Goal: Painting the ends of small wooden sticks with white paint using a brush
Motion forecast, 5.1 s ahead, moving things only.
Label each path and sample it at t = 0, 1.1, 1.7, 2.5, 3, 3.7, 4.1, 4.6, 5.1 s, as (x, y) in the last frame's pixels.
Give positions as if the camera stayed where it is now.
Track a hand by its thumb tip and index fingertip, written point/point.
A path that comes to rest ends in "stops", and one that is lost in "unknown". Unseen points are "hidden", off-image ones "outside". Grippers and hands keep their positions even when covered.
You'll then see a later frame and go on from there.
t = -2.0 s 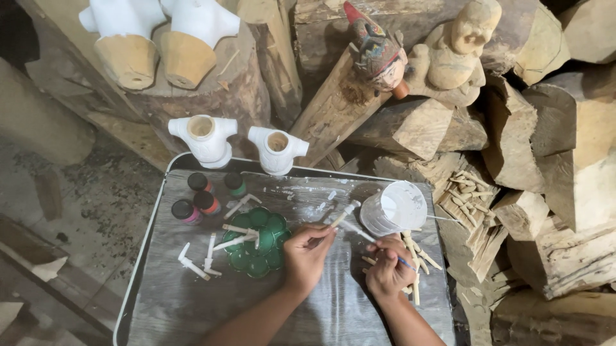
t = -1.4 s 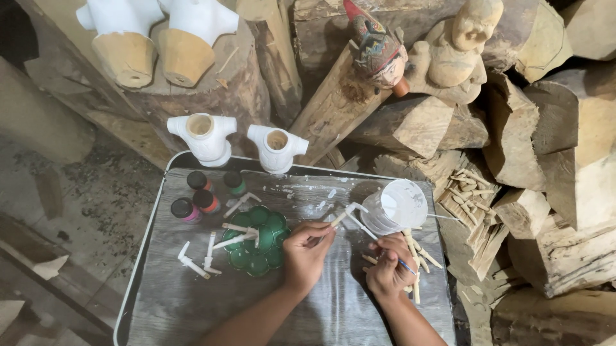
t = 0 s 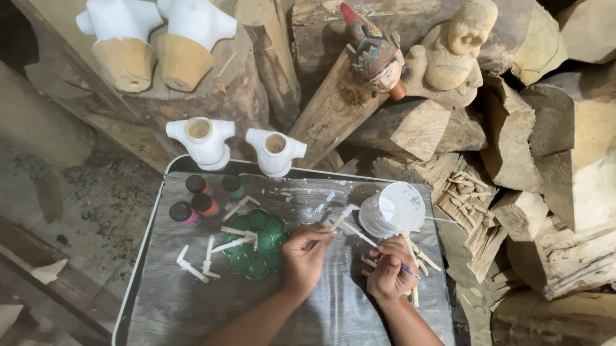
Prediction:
thin paintbrush: (379, 248) (368, 251) (370, 251) (425, 247) (422, 226) (427, 226) (427, 225) (426, 218) (433, 214)
left hand: (333, 238)/(332, 235) (328, 237)/(326, 233) (328, 236)/(323, 231) (326, 232)/(321, 230) stops
right hand: (397, 259)/(381, 251) (382, 261)/(370, 256) (386, 261)/(371, 254) (439, 264)/(436, 257) (434, 231)/(432, 229) (452, 244)/(448, 240) (441, 229)/(447, 232) (461, 241)/(448, 234) (469, 235)/(456, 232)

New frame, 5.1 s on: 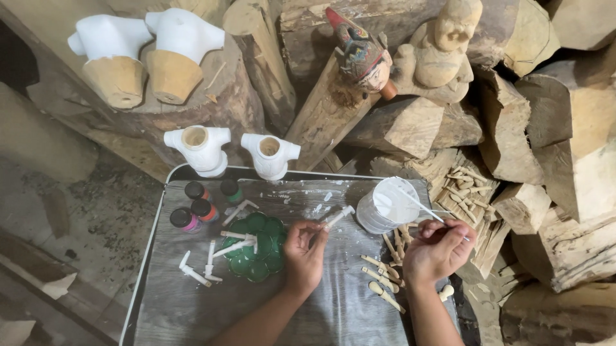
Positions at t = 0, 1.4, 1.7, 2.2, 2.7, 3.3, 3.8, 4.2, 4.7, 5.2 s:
thin paintbrush: (428, 210) (405, 233) (382, 236) (384, 235) (387, 235) (389, 235) (383, 238) (380, 243) (384, 240) (385, 242)
left hand: (326, 232)/(318, 228) (331, 237)/(317, 234) (330, 235)/(315, 234) (328, 235)/(313, 235) (328, 234)/(309, 238) (327, 233)/(306, 238) (327, 235)/(308, 238) (327, 234)/(307, 242) (329, 237)/(326, 235) (329, 236)/(325, 234)
right hand: (465, 229)/(452, 227) (441, 248)/(421, 243) (411, 243)/(393, 239) (412, 242)/(395, 238) (411, 240)/(394, 238) (415, 240)/(399, 239) (408, 243)/(391, 242) (402, 255)/(386, 250) (409, 249)/(391, 245) (415, 252)/(395, 249)

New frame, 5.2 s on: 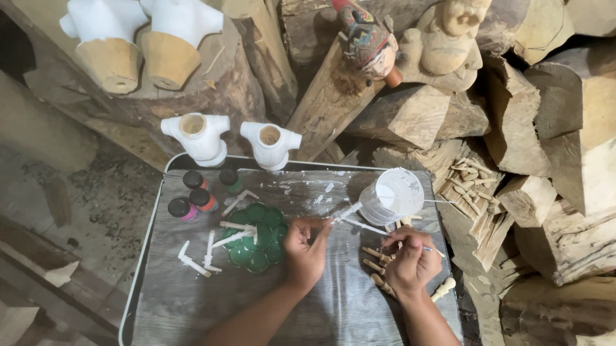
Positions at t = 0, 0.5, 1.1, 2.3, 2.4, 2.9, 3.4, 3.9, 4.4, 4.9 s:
small L-shaped wooden stick: (347, 212) (347, 211) (347, 214) (347, 214) (347, 214) (346, 214) (347, 215) (346, 214) (341, 214) (339, 222)
thin paintbrush: (387, 234) (386, 230) (378, 239) (377, 242) (375, 241) (376, 244) (386, 233) stops
right hand: (417, 244)/(397, 240) (415, 238)/(396, 237) (402, 246)/(386, 243) (399, 253)/(385, 249) (393, 250)/(379, 246) (395, 258)/(379, 250) (404, 244)/(387, 237) (413, 241)/(394, 237) stops

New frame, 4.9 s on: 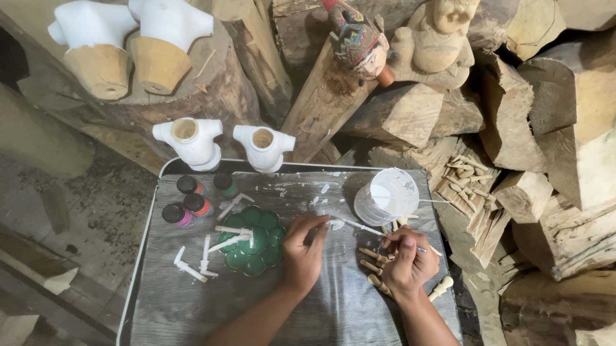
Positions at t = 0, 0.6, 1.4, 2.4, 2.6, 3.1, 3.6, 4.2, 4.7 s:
small L-shaped wooden stick: (334, 223) (331, 221) (328, 211) (329, 217) (330, 217) (332, 217) (339, 211) stops
thin paintbrush: (383, 235) (382, 234) (380, 233) (381, 230) (382, 230) (385, 231) (380, 227) (372, 227) (368, 233)
left hand: (326, 227)/(328, 217) (328, 229)/(327, 219) (325, 227)/(323, 222) (327, 239)/(327, 222) (327, 237)/(326, 222) (322, 233)/(324, 223) (325, 229)/(314, 219) (323, 228)/(301, 221) (326, 229)/(303, 224)
right hand: (412, 240)/(392, 239) (412, 241)/(392, 240) (412, 239)/(392, 239) (407, 233)/(389, 233) (411, 233)/(392, 235) (412, 232)/(393, 234) (404, 229)/(386, 231) (394, 233)/(378, 233) (387, 240)/(370, 238)

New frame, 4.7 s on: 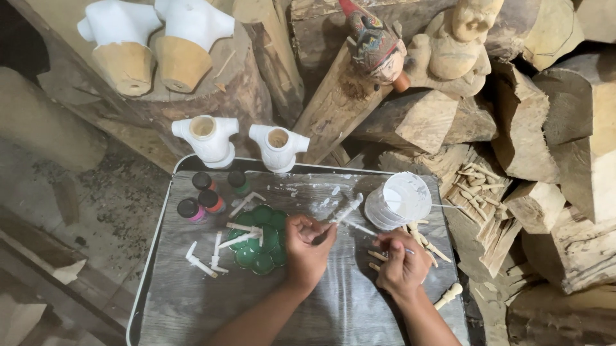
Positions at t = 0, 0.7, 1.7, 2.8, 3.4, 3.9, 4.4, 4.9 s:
right hand: (398, 244)/(380, 241) (404, 240)/(388, 236) (409, 247)/(394, 239) (400, 253)/(383, 249) (400, 252)/(382, 247) (412, 255)/(396, 248) (406, 250)/(390, 243) (405, 255)/(390, 249)

